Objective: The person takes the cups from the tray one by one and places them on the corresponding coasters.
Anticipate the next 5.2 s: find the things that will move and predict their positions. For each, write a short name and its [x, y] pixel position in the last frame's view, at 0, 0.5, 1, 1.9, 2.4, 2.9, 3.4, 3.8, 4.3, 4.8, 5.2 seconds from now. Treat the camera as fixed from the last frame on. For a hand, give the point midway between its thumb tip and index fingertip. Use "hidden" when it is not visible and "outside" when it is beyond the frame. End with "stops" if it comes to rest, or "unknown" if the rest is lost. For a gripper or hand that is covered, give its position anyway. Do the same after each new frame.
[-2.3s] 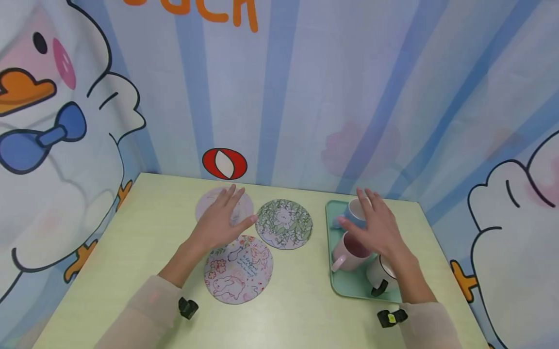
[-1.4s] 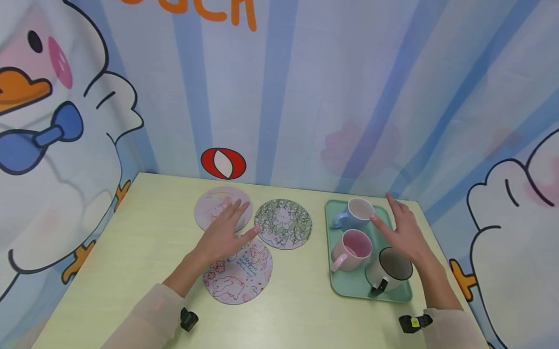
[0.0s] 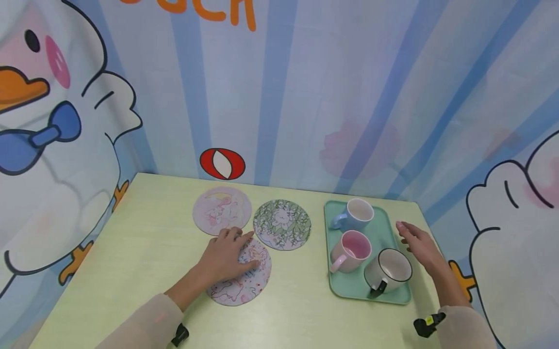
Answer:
left hand: [256, 241] [255, 245] [256, 246] [254, 235] [255, 235] [254, 243] [255, 247] [255, 248] [253, 229] [248, 215] [253, 211]
right hand: [389, 220] [388, 228] [387, 230] [386, 237] stops

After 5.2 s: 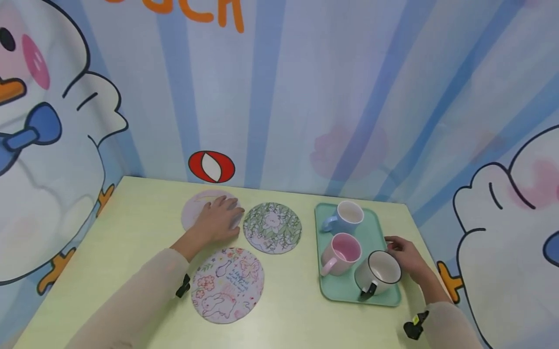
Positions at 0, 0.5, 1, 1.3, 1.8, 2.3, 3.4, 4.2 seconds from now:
pale pink round coaster: [211, 214] [211, 215] [209, 215] [208, 216] [207, 217] [205, 218] [197, 223] [197, 222]
left hand: [243, 214] [244, 211] [241, 211] [241, 211] [239, 208] [237, 208] [230, 212] [237, 229]

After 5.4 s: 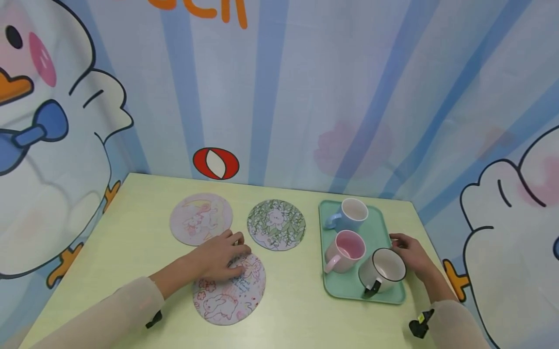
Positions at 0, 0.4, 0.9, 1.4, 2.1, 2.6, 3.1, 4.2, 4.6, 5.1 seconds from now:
left hand: [250, 254] [249, 253] [244, 222] [256, 207] [273, 212] [288, 221] [308, 241] [328, 259] [332, 261] [337, 259]

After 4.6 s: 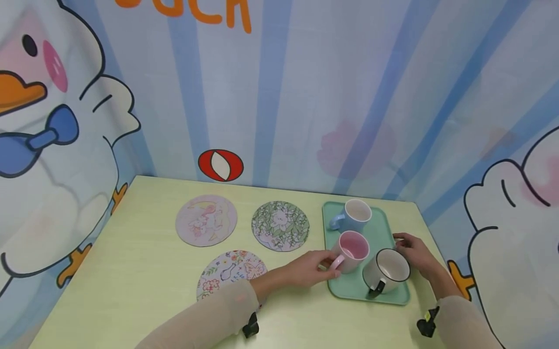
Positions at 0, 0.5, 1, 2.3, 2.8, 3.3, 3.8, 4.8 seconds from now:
pink mug: [350, 251] [351, 251] [351, 250] [343, 241] [330, 235] [317, 228] [305, 222] [270, 202]
left hand: [336, 262] [340, 260] [339, 258] [326, 245] [315, 240] [303, 233] [292, 229] [262, 213]

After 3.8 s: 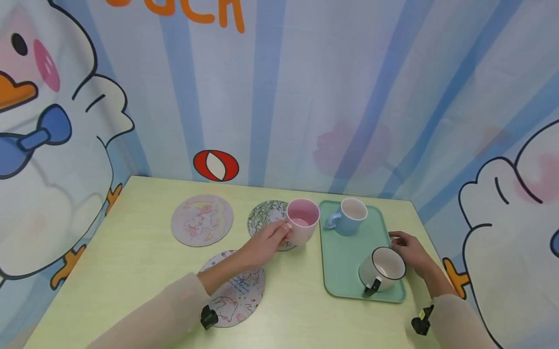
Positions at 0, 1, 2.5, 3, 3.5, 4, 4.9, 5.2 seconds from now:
pink mug: [301, 221] [267, 201] [211, 188] [201, 193] [198, 200] [199, 205] stops
left hand: [288, 229] [258, 212] [209, 199] [200, 202] [198, 207] [197, 212] stops

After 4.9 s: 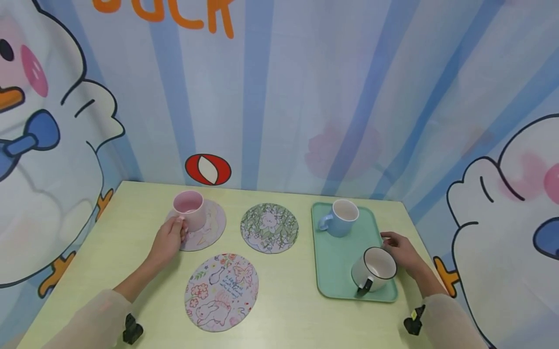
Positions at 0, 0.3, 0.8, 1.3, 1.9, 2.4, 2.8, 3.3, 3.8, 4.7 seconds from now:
left hand: [191, 218] [191, 218] [185, 216] [179, 201] [189, 189] [204, 183] [219, 181] [231, 182] [243, 184] [263, 187]

